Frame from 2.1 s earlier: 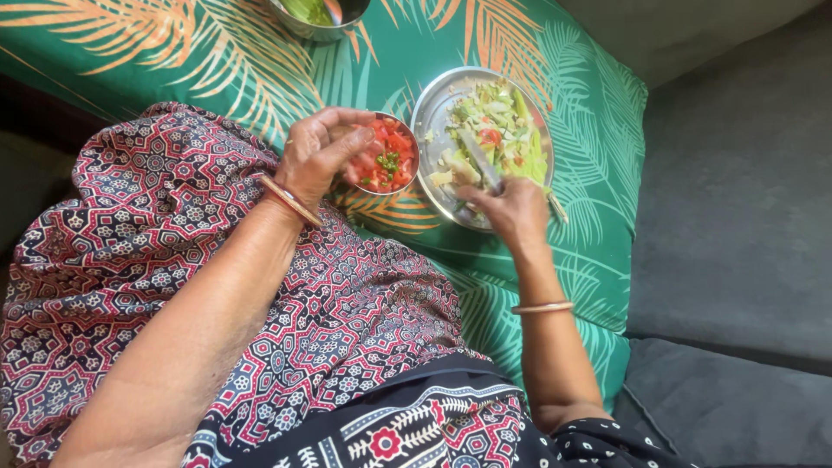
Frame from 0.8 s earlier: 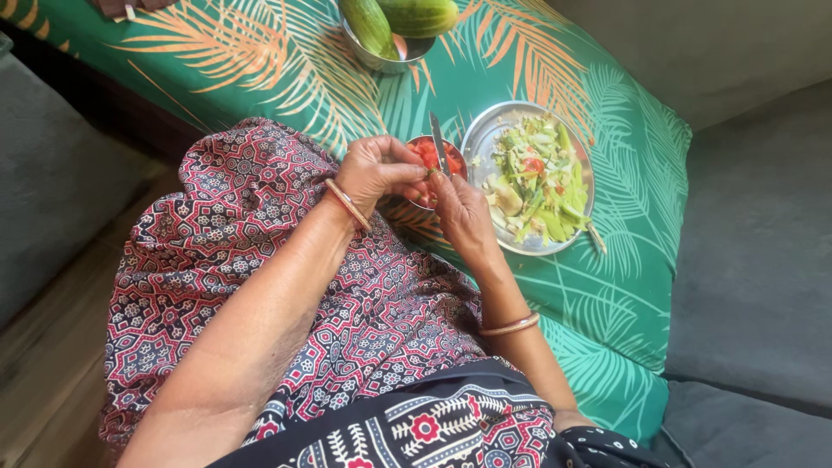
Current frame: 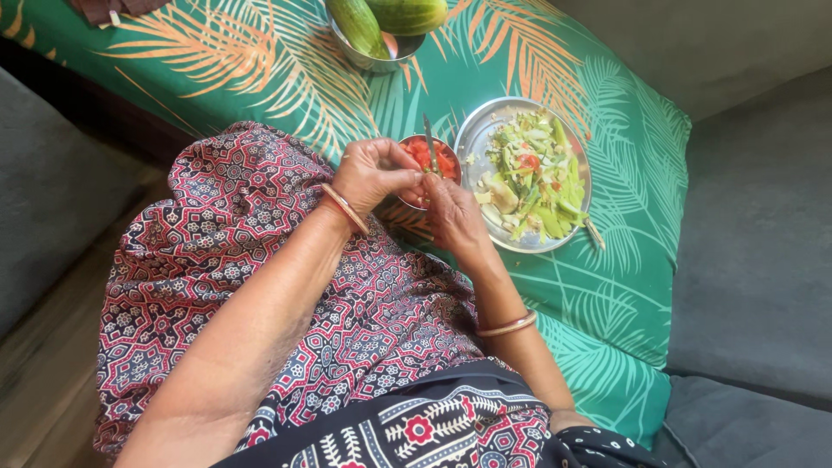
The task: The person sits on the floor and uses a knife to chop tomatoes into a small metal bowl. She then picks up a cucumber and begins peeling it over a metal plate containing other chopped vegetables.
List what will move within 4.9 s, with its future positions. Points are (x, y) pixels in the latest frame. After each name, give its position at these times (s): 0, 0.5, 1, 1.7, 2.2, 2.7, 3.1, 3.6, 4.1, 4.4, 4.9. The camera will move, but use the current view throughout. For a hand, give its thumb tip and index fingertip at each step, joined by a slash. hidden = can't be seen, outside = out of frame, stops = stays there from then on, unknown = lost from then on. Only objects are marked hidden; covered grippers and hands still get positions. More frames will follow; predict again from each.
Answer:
knife with green handle: (432, 156) (427, 163) (434, 153) (428, 156) (429, 161) (431, 155) (425, 161) (441, 150) (437, 149) (427, 151) (459, 142)
green chili: (429, 173) (422, 174) (426, 171) (429, 170) (422, 172) (433, 168) (425, 169) (414, 158) (427, 165) (423, 164) (411, 150)
left hand: (418, 174)/(411, 167) (417, 174)/(412, 170) (414, 174)/(415, 163) (416, 174)/(413, 163) (416, 169)/(415, 161) (414, 172)/(418, 164) (417, 171)/(415, 166) (406, 164)/(408, 152) (413, 173)/(421, 162) (418, 169)/(421, 159) (403, 152)/(405, 143)
right hand: (433, 176)/(415, 196) (432, 173)/(424, 210) (435, 172)/(413, 197) (427, 173)/(405, 196) (435, 173)/(424, 212) (429, 174)/(404, 195) (433, 173)/(420, 212) (443, 169)/(445, 177) (430, 170)/(420, 181) (428, 171)/(416, 186) (452, 166)/(457, 187)

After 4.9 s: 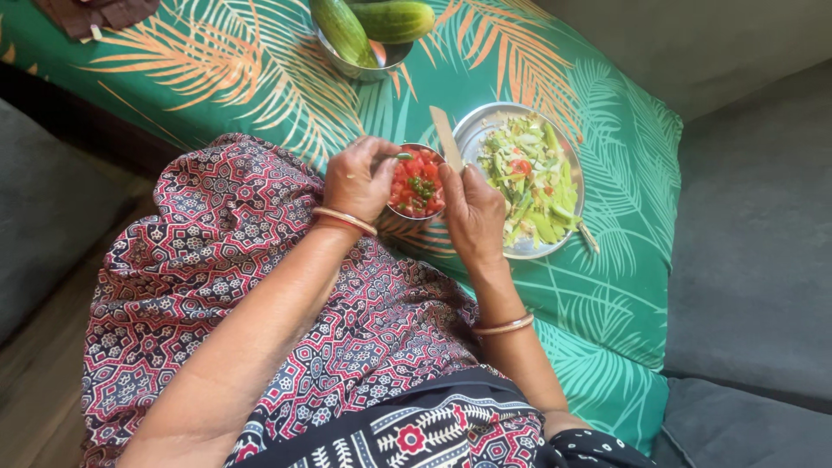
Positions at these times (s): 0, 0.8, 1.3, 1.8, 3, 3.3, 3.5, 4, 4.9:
knife with green handle: (450, 148) (426, 159) (422, 159) (429, 153) (426, 153) (432, 150) (426, 153) (423, 156) (434, 154)
green chili: (403, 156) (419, 177) (423, 177) (410, 166) (411, 166) (416, 169) (421, 173) (418, 176) (413, 167)
left hand: (395, 159)/(397, 150) (411, 179)/(415, 169) (411, 182)/(415, 175) (405, 171)/(411, 157) (404, 172)/(410, 161) (408, 172)/(411, 167) (408, 175)/(413, 170) (408, 178)/(413, 174) (405, 166)/(405, 165)
right hand: (443, 172)/(449, 193) (421, 183)/(411, 196) (424, 184)/(411, 197) (438, 173)/(444, 190) (436, 172)/(437, 186) (425, 174)/(431, 191) (421, 179)/(412, 177) (420, 180)/(410, 195) (429, 177)/(438, 185)

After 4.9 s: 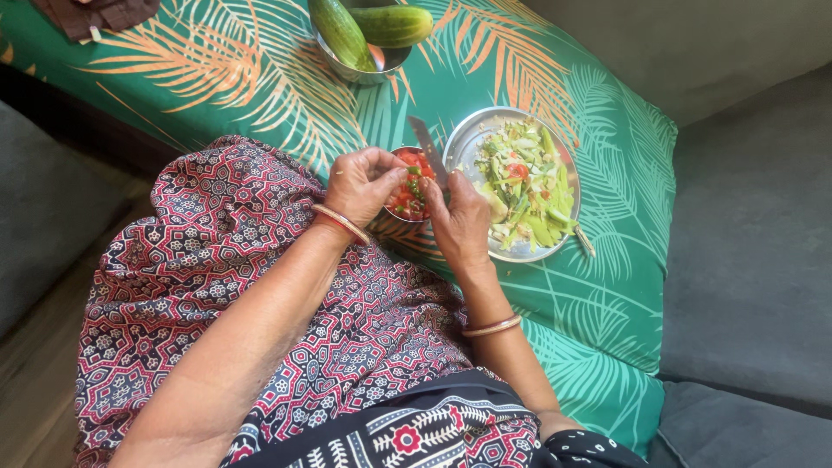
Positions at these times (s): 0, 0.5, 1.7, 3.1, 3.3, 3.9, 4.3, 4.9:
knife with green handle: (433, 157) (427, 154) (420, 159) (428, 155) (423, 158) (410, 161) (419, 185) (450, 151)
right hand: (428, 180)/(437, 188) (421, 181)/(420, 166) (418, 180)/(405, 188) (420, 181)/(434, 191) (417, 181)/(424, 173) (414, 181)/(420, 197) (424, 194)/(426, 197) (426, 187)/(425, 172)

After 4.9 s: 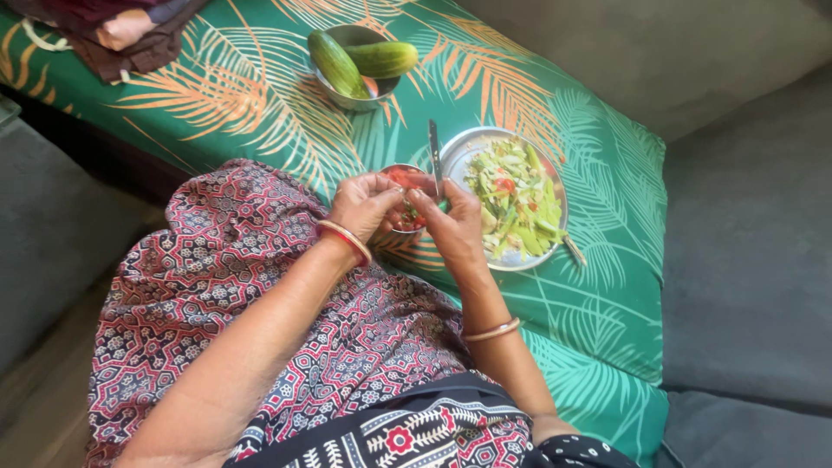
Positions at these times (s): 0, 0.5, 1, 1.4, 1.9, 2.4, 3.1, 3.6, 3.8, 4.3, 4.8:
knife with green handle: (435, 162) hidden hidden hidden hidden hidden hidden (578, 260) (568, 250) (511, 256) (512, 255)
small steel bowl of chopped tomatoes: (404, 199) (404, 199) (397, 196) (385, 204) hidden hidden hidden hidden hidden hidden hidden
steel plate of vegetable peels: (501, 199) (501, 199) (501, 199) (501, 199) (501, 199) (501, 199) (501, 199) (501, 199) (501, 199) (467, 199) (451, 199)
larger steel bowl: (356, 68) (356, 68) (356, 68) (356, 68) (356, 68) (356, 68) (356, 68) (346, 74) (345, 85) (350, 113) (343, 110)
yellowish green cucumber: (381, 58) (381, 58) (381, 58) (381, 58) (381, 58) (381, 58) (381, 58) (371, 67) (372, 84) (378, 119) (370, 114)
green cucumber: (337, 65) (337, 65) (337, 65) (337, 65) (337, 65) (337, 65) (337, 65) (327, 73) (328, 83) (336, 105) (329, 98)
left hand: (400, 190)/(399, 193) (403, 192)/(406, 172) (362, 190)/(359, 178) (348, 192)/(347, 184) (33, 305)/(21, 288) (90, 293)/(77, 284) (170, 133)/(154, 113) (344, 136)/(332, 113) (339, 137)/(320, 127) (304, 147)/(306, 128) (380, 146)/(363, 109)
right hand: (414, 196)/(414, 183) (472, 184)/(476, 176) (556, 226)/(554, 231) (542, 256)/(542, 258) (527, 258)/(529, 265) (558, 267)/(558, 272) (535, 259)/(530, 262) (556, 274)/(563, 266) (537, 265)/(553, 249) (484, 269)/(505, 257) (495, 265)/(498, 272)

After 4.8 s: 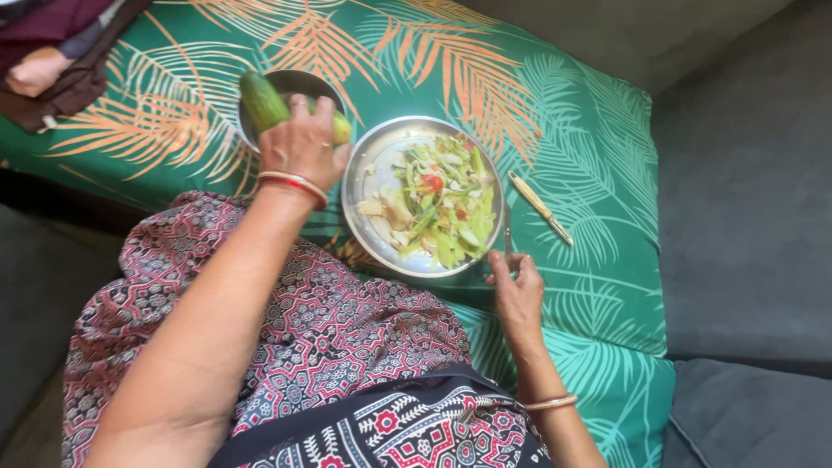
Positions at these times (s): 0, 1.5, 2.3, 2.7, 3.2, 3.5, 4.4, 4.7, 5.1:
knife with green handle: (508, 243) hidden (458, 206) stops
yellowish green cucumber: (322, 122) (374, 253) (324, 203) (377, 170) (359, 188) stops
green cucumber: (264, 101) (264, 101) (264, 101) (264, 101) (269, 109) (302, 128) (380, 269) (386, 265) (371, 260)
left hand: (354, 149)/(328, 112) (408, 262)/(412, 255) (393, 200)/(394, 193) (411, 187)/(380, 131) (360, 200)/(356, 184) (344, 182)/(378, 197) (414, 278)/(411, 275) (413, 281)/(413, 273) (386, 259)/(392, 264)
right hand: (494, 254)/(499, 260) (400, 222)/(392, 208) (404, 157)/(419, 130) (431, 153)/(421, 124) (281, 148)/(305, 115) (355, 169)/(343, 107) (406, 238)/(392, 218) (404, 240)/(393, 223) (385, 227)/(389, 216)

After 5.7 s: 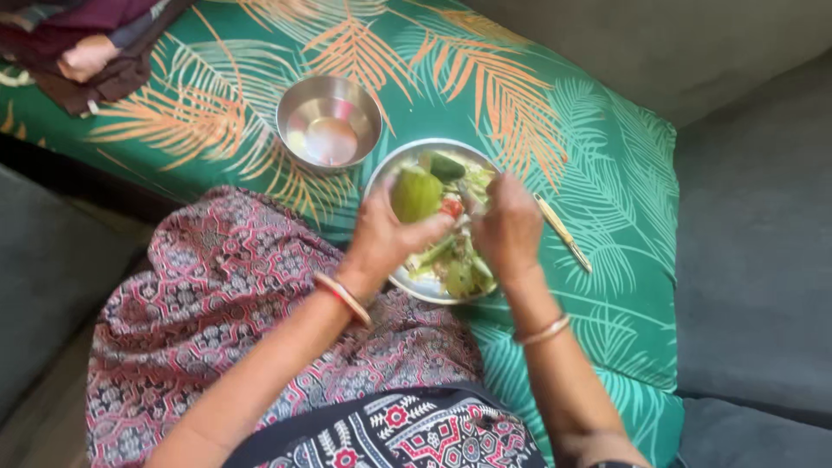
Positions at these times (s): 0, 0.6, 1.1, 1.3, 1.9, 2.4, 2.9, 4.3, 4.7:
knife with green handle: (512, 210) (512, 210) (512, 210) (512, 210) (503, 220) (457, 196) (403, 220) (364, 239) (361, 238)
yellowish green cucumber: (425, 183) (425, 183) (425, 183) (425, 183) (425, 196) (408, 234) (370, 243) (345, 253) (348, 250)
green cucumber: (416, 195) (447, 178) stops
left hand: (449, 227)/(434, 195) (379, 204)/(357, 173) (377, 206)/(362, 173) (391, 200)/(377, 164) (423, 177)/(406, 138) (415, 180)/(435, 178) (397, 173)/(422, 176) (399, 181)/(421, 191) (397, 179)/(417, 187)
right hand: (462, 211)/(490, 200) (514, 238)/(517, 243) (524, 198)/(535, 198) (517, 200)/(523, 198) (520, 233)/(533, 221) (492, 192)/(485, 199) (459, 197)/(459, 210) (425, 208)/(427, 220) (419, 211)/(429, 223)

